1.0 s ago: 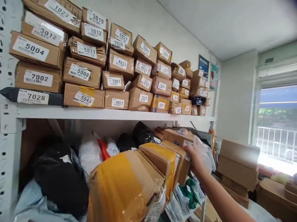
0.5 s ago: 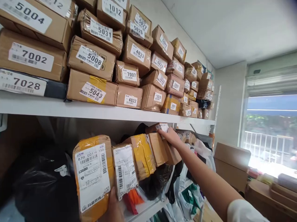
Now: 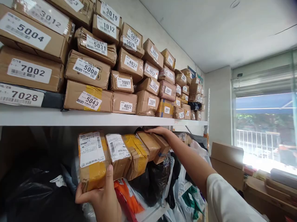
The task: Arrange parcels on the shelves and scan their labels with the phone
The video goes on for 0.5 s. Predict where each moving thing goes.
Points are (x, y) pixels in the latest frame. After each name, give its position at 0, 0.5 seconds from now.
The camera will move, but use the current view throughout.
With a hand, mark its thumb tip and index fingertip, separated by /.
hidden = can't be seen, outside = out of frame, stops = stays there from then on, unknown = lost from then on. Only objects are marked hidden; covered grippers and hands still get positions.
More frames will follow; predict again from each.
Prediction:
bunch of small cardboard boxes with yellow tape: (123, 154) (126, 162)
left hand: (110, 164)/(83, 175) (122, 167)/(88, 165)
right hand: (146, 130)/(148, 129) (158, 146)/(156, 141)

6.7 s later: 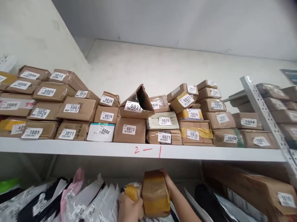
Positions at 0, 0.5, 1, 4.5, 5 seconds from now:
long triangular cardboard parcel 6031: (137, 104) (137, 104) (131, 102) outside outside
left hand: (138, 194)/(131, 190) (130, 197)/(130, 183) (126, 111)/(122, 95) (152, 168)/(154, 146) (137, 136)/(136, 111)
right hand: (158, 168)/(154, 176) (161, 174)/(162, 190) (168, 170)/(168, 164) outside unknown

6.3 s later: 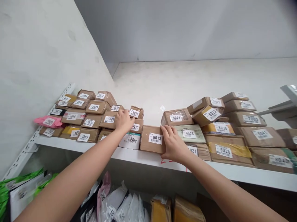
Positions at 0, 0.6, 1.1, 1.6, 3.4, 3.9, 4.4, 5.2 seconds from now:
brown cardboard box 6013: (154, 139) (162, 138) (151, 79) (115, 99) (118, 103) stops
flat small cardboard box 6030: (117, 109) (120, 109) (97, 83) (35, 69) (121, 92) stops
stacked group of labelled parcels (6021, 6025, 6038, 6040 and others): (220, 133) (220, 133) (220, 133) (220, 133) (220, 133) (220, 133) (210, 132) (214, 131)
left hand: (133, 117)/(128, 111) (124, 109)/(115, 105) (101, 84)/(88, 74) (45, 74)/(20, 49) (151, 120)/(150, 111) (186, 142)/(168, 130) (182, 135)/(174, 128) (179, 136)/(172, 129)
right hand: (164, 153)/(159, 127) (176, 153)/(169, 119) (154, 105)/(174, 71) (121, 109)/(121, 90) unknown

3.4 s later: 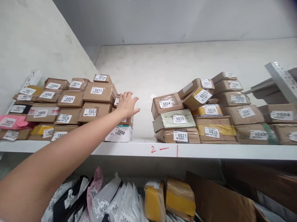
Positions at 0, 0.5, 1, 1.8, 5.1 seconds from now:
brown cardboard box 7001: hidden outside outside (290, 132) hidden
stacked group of labelled parcels (6021, 6025, 6038, 6040 and others): (209, 116) (209, 116) (201, 115) (205, 114) (182, 113)
left hand: (140, 108)/(138, 99) (178, 127)/(159, 117) (174, 121)/(165, 115) (170, 122)/(163, 116) unknown

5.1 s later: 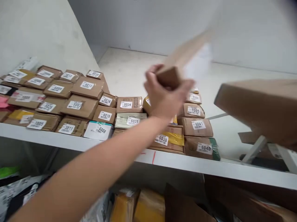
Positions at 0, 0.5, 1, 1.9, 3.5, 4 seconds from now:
long triangular cardboard parcel 6031: (183, 207) (183, 207) (183, 207) (183, 207) (183, 207) outside
brown cardboard box 7001: hidden (122, 76) (114, 86) stops
slim cardboard box 7004: hidden (12, 56) outside (139, 83) (135, 89) (135, 89)

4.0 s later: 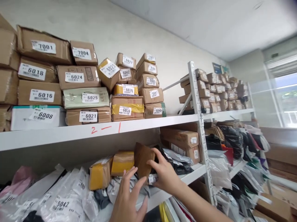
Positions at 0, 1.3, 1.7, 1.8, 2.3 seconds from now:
long triangular cardboard parcel 6031: (146, 162) hidden outside outside (72, 18)
left hand: (139, 192)/(145, 178) (74, 139)/(55, 124) (60, 133)/(53, 129) (56, 132)/(53, 129) (53, 135)/(52, 129)

